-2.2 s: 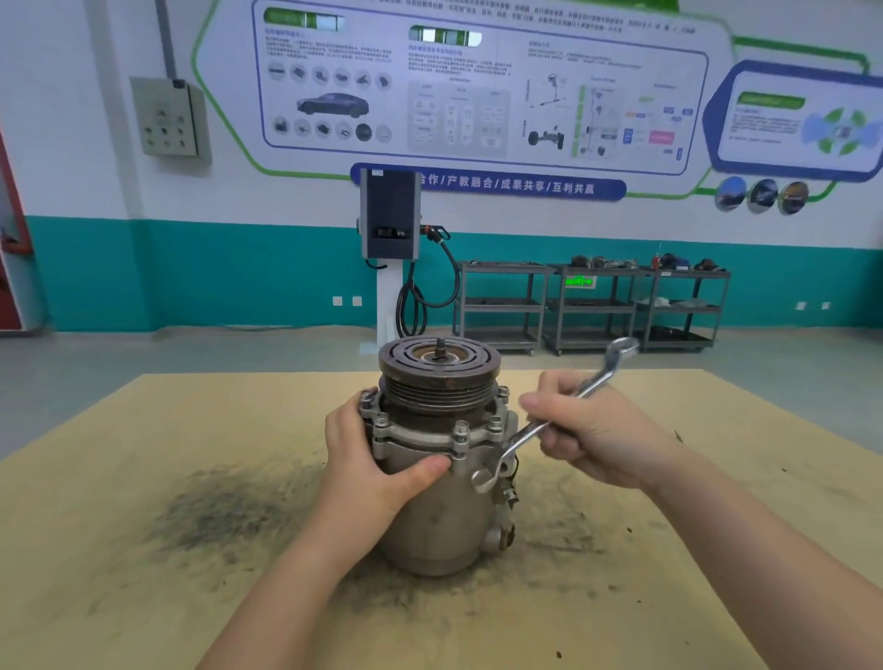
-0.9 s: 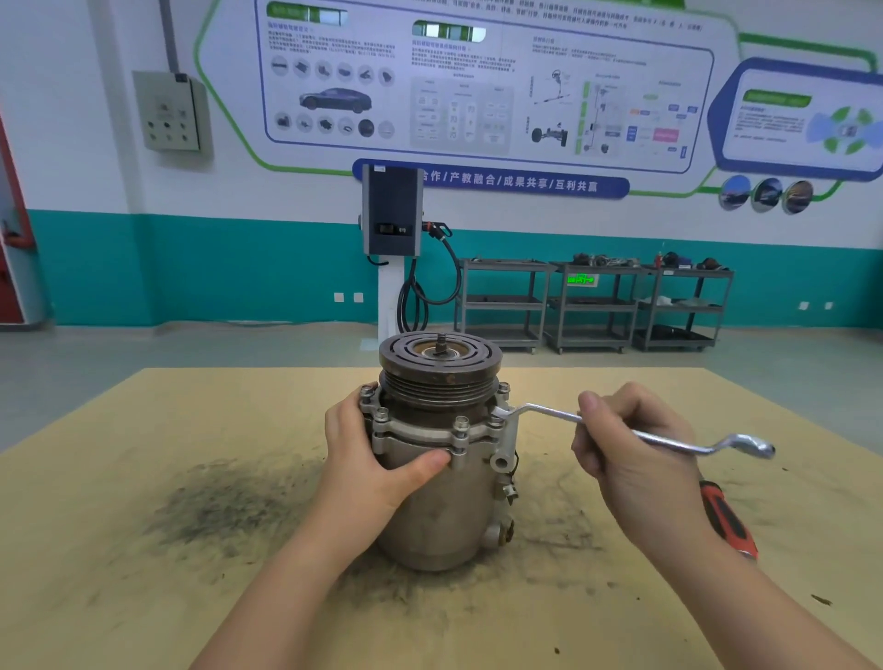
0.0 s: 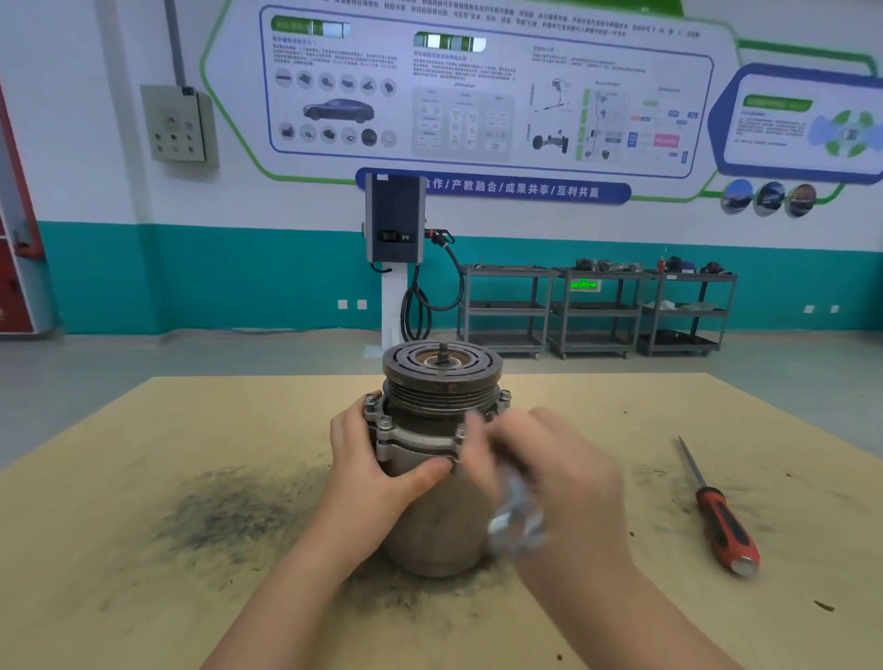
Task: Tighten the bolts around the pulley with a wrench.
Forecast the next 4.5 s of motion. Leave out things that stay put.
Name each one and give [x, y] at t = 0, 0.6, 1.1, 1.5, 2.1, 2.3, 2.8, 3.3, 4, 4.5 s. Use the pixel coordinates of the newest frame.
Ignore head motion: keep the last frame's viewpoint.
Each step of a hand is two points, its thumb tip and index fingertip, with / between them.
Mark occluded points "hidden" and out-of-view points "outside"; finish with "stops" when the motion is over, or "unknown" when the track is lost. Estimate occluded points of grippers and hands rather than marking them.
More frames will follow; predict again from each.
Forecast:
silver offset ring wrench: [510, 483] [565, 383] [617, 475] [632, 394] [596, 400] [627, 439] [639, 433] [597, 398] [650, 435] [595, 399]
left hand: [458, 465]/[396, 393] [453, 469]/[396, 395] [451, 469]/[393, 393] [452, 468]/[396, 394] [448, 467]/[393, 394] stops
right hand: [468, 420]/[502, 476] [547, 353]/[540, 382] [546, 418]/[558, 468] [601, 335]/[544, 390] [600, 355]/[580, 398] [609, 373]/[574, 424] [597, 371]/[575, 413] [573, 376]/[569, 377] [589, 396]/[587, 392] [583, 379]/[583, 380]

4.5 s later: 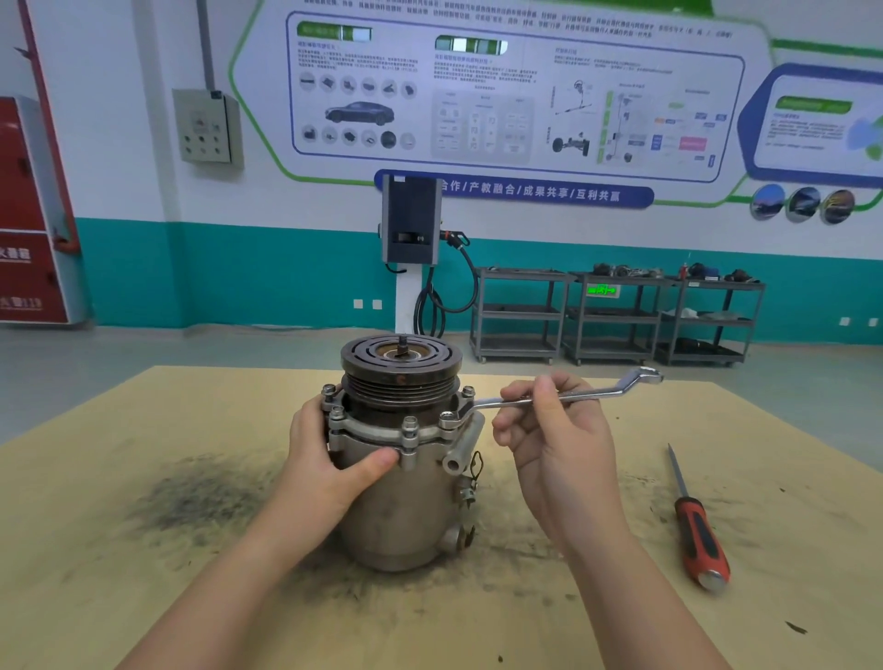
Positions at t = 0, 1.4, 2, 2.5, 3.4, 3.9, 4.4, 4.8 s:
silver offset ring wrench: [552, 398] [467, 480] [553, 401] [445, 487] [434, 508] [554, 412] [506, 473] [581, 401]
left hand: [395, 455]/[353, 390] [410, 454]/[355, 395] [394, 457]/[353, 390] [409, 455]/[354, 390] [406, 457]/[355, 395] [397, 457]/[353, 390] [418, 455]/[359, 399] [332, 384]/[334, 383]
right hand: [541, 378]/[540, 378] [437, 449]/[429, 440] [547, 383]/[541, 387] [418, 451]/[417, 444] [402, 463]/[407, 454] [539, 401]/[535, 388] [473, 425]/[448, 420] [571, 381]/[561, 377]

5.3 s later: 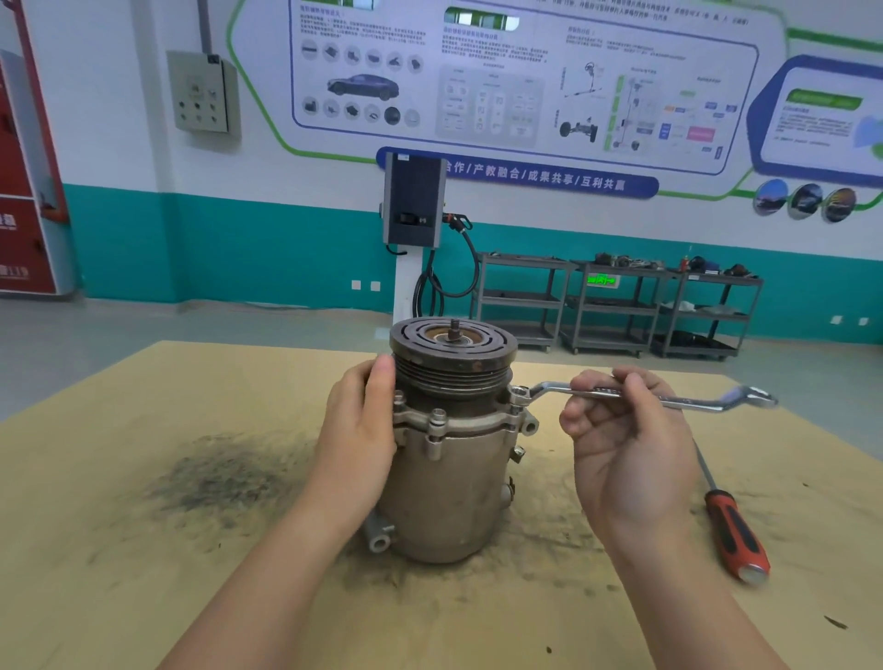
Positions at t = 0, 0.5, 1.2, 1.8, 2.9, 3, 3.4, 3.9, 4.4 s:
silver offset ring wrench: [639, 398] [619, 452] [655, 393] [657, 390] [686, 392] [674, 382] [640, 375] [647, 386] [677, 393]
left hand: [378, 358]/[407, 357] [368, 372]/[379, 362] [366, 370]/[377, 351] [363, 370]/[373, 345] [387, 346]/[397, 362] [386, 341]/[388, 350] [377, 352]/[391, 377] [378, 347]/[402, 370] [377, 348]/[387, 372]
right hand: [625, 377]/[618, 377] [567, 401]/[539, 387] [639, 359]/[607, 370] [626, 362]/[609, 363] [648, 353]/[645, 357] [652, 353]/[647, 354] [626, 359]/[620, 356] [633, 363]/[620, 371] [642, 357]/[635, 359]

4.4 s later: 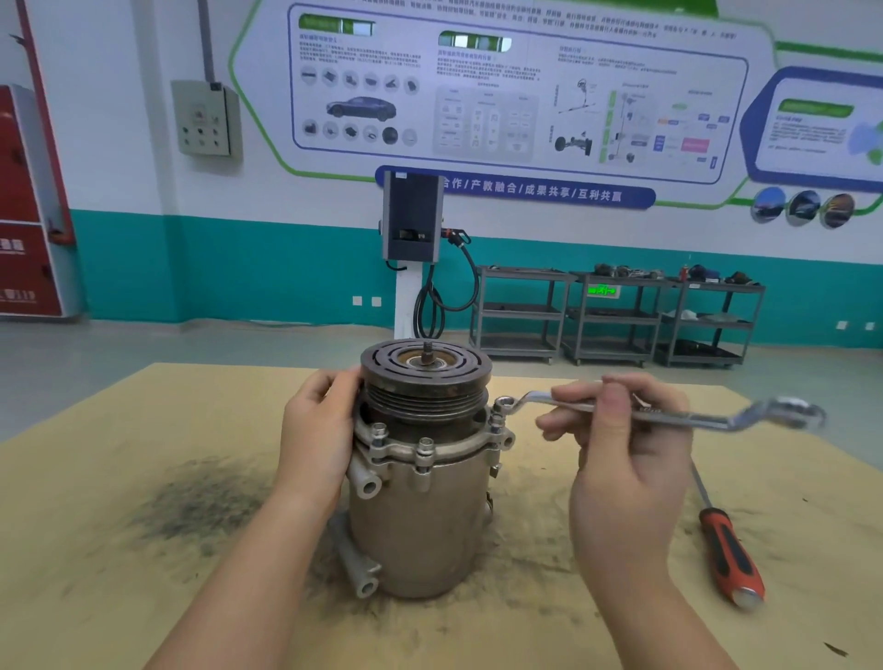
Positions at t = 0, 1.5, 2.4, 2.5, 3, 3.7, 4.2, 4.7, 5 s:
silver offset ring wrench: [648, 414] [615, 467] [605, 408] [622, 418] [608, 459] [609, 407] [613, 406] [568, 522] [536, 480]
left hand: [358, 370]/[369, 393] [334, 356]/[371, 367] [348, 366]/[359, 366] [346, 371]/[358, 370] [353, 380]/[369, 378] stops
right hand: [613, 378]/[605, 380] [559, 413]/[534, 420] [597, 387]/[604, 377] [615, 391]/[614, 392] [547, 412]/[532, 402] [592, 397]/[586, 383] [592, 391]/[587, 386] [516, 446]/[499, 439] [493, 434]/[493, 407]

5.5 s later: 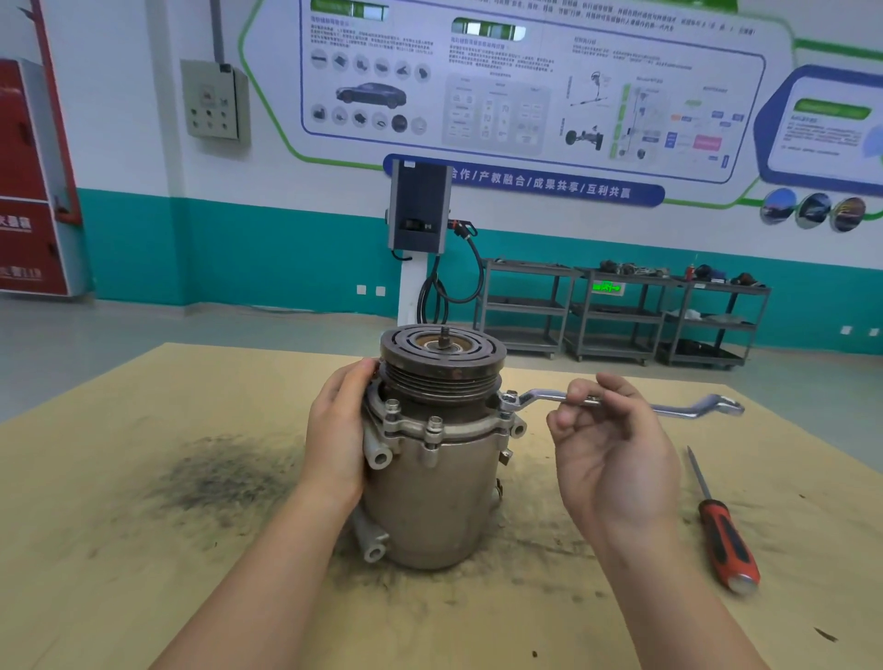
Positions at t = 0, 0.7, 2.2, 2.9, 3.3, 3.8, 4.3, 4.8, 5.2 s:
silver offset ring wrench: [621, 405] [626, 422] [635, 434] [648, 422] [621, 410] [451, 472] [639, 413] [640, 449] [576, 469]
right hand: [593, 399]/[598, 379] [622, 379]/[602, 392] [627, 395]/[612, 413] [625, 402]/[603, 399] [605, 387]/[602, 395] [435, 458]/[438, 446] [627, 392]/[599, 405] [643, 395]/[612, 446] [526, 416]/[502, 426]

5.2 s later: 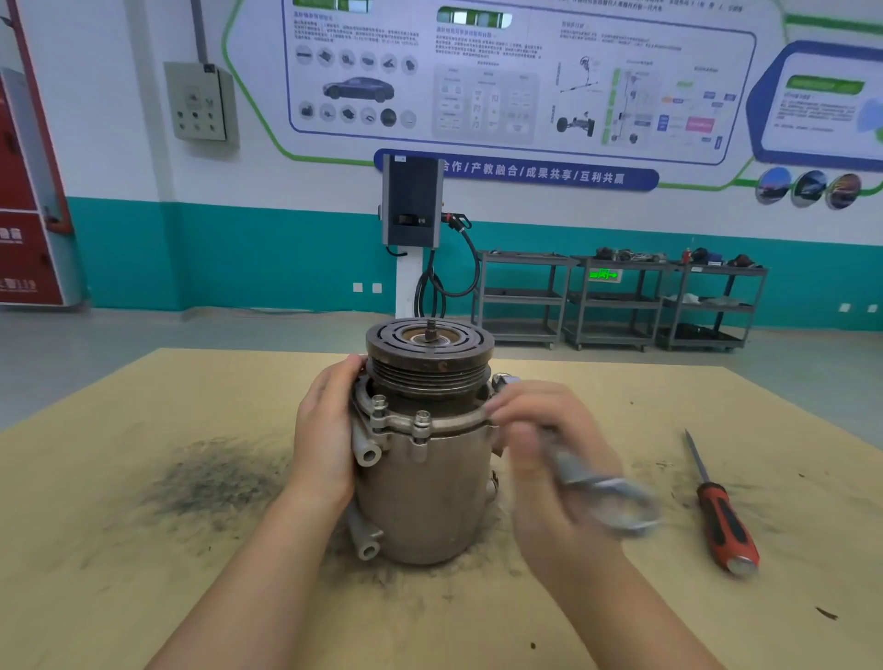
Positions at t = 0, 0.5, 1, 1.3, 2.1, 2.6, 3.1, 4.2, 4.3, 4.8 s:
silver offset ring wrench: [563, 459] [617, 396] [481, 487] [634, 423] [632, 430] [666, 415] [611, 386] [626, 441] [562, 495] [637, 398]
right hand: [510, 407]/[488, 418] [601, 376]/[595, 385] [447, 440]/[450, 461] [590, 382]/[551, 397] [602, 387]/[598, 422] [627, 375]/[600, 379] [595, 369]/[589, 368] [613, 380]/[595, 419] [517, 425]/[500, 457] [604, 385]/[587, 381]

